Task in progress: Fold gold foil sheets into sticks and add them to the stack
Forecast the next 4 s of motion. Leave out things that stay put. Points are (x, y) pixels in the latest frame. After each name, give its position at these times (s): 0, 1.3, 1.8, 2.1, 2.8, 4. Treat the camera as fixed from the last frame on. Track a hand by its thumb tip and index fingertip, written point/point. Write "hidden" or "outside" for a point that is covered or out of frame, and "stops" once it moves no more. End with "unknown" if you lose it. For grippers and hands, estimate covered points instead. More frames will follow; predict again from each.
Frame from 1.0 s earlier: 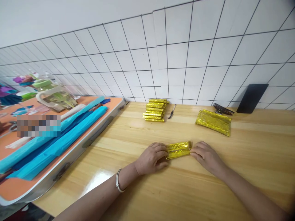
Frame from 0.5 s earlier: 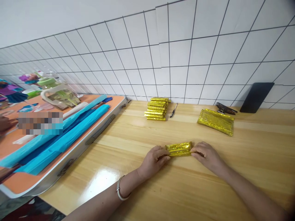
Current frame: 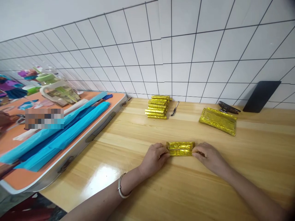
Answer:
left hand: (169, 154)/(169, 155) (169, 153)/(169, 154) (167, 151)/(171, 150) (169, 148)/(169, 149) (167, 145)/(167, 146) (175, 155)/(178, 153)
right hand: (194, 153)/(195, 156) (196, 156)/(195, 154) (196, 154)/(194, 155) (196, 150)/(196, 154) (194, 147)/(196, 151) (194, 145)/(197, 146)

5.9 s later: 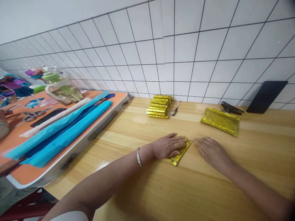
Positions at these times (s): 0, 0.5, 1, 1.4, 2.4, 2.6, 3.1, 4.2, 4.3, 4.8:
gold foil sheet: (181, 152) (182, 147) (184, 147) (183, 145) (181, 144) stops
left hand: (179, 153)/(188, 146) (178, 150)/(186, 144) (171, 159)/(176, 146) (169, 153)/(174, 147) (167, 153)/(171, 146) (168, 151)/(170, 146) (168, 149)/(170, 149) (168, 145)/(168, 148) (167, 145)/(167, 148) (167, 144)/(166, 146)
right hand: (199, 147)/(192, 143) (198, 142)/(189, 137) (200, 149)/(193, 143) (196, 150)/(193, 143) (198, 146)/(194, 145) (197, 145)/(194, 144) (198, 147)/(194, 145) (195, 146)/(195, 148) stops

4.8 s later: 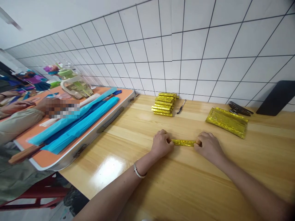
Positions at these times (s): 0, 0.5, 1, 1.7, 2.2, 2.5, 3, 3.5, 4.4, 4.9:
gold foil sheet: (183, 143) (185, 143) (184, 143) (182, 143) (176, 141) (175, 142) (175, 141) (183, 141) (191, 140) (189, 140)
left hand: (170, 142)/(169, 143) (172, 142)/(175, 142) (178, 153)/(181, 150) (181, 162)/(182, 147) (180, 162)/(180, 148) (180, 161)/(180, 146) (178, 161)/(176, 142) (179, 161)/(177, 143) (190, 151)/(192, 138) (191, 154)/(193, 139)
right hand: (197, 143)/(200, 146) (197, 143)/(197, 142) (198, 150)/(189, 145) (190, 143)/(188, 144) (176, 138)/(177, 139) (175, 138)/(177, 139) (176, 137)/(177, 138) (197, 152)/(193, 142) (199, 151)/(194, 145) (200, 150)/(195, 144)

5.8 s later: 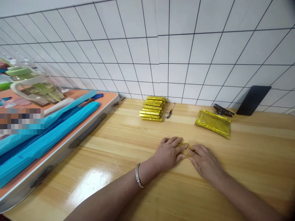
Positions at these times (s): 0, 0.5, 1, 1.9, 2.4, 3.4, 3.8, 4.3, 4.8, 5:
gold foil sheet: (183, 145) (182, 147) (180, 146) (177, 144) (176, 145) (181, 150) (180, 147) (179, 145) (178, 143) (178, 146)
left hand: (185, 156)/(188, 145) (179, 151)/(183, 146) (175, 153)/(177, 151) (168, 143)/(164, 144) (167, 146)/(164, 144) (176, 151)/(176, 153) (170, 149)/(173, 149) (165, 145)/(169, 145) (165, 141)/(164, 143) (173, 145)/(173, 145)
right hand: (192, 157)/(187, 150) (192, 156)/(186, 151) (188, 151)/(185, 149) (188, 143)/(189, 146) (188, 144)/(189, 144) (185, 151)/(185, 156) (189, 149)/(185, 151) (192, 148)/(186, 147) (192, 147)/(192, 150) (188, 150)/(188, 151)

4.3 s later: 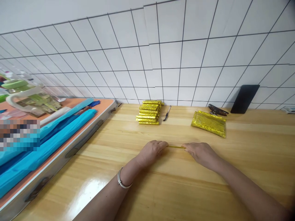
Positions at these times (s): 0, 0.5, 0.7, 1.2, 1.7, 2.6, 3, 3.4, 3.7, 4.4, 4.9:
gold foil sheet: (176, 147) (174, 145) (174, 148) (174, 147) (176, 145) (190, 149) (191, 153) (197, 140) (182, 156) (180, 147) (179, 151)
left hand: (162, 148)/(166, 148) (162, 144)/(161, 146) (169, 147)/(170, 147) (162, 146)/(162, 149) (160, 146)/(160, 149) (188, 162)/(188, 172) (187, 163)/(181, 173) (179, 153)/(181, 157) (178, 152)/(182, 150) (178, 153)/(177, 149) (176, 151)/(180, 149)
right hand: (189, 149)/(182, 148) (189, 148)/(189, 151) (185, 151)/(185, 153) (189, 149)/(188, 153) (191, 146)/(195, 151) (198, 136)/(191, 141) (200, 134)/(195, 141) (212, 126)/(206, 130) (193, 137)/(187, 142) (183, 148)/(183, 151) (184, 147)/(182, 150)

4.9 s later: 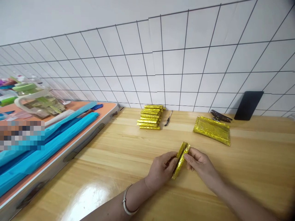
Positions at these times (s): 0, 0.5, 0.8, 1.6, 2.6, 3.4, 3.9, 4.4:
right hand: (186, 155)/(184, 158) (183, 156)/(182, 151) (184, 158)/(184, 154) (183, 160)/(185, 150) (187, 155)/(186, 158) (188, 153)/(184, 155) stops

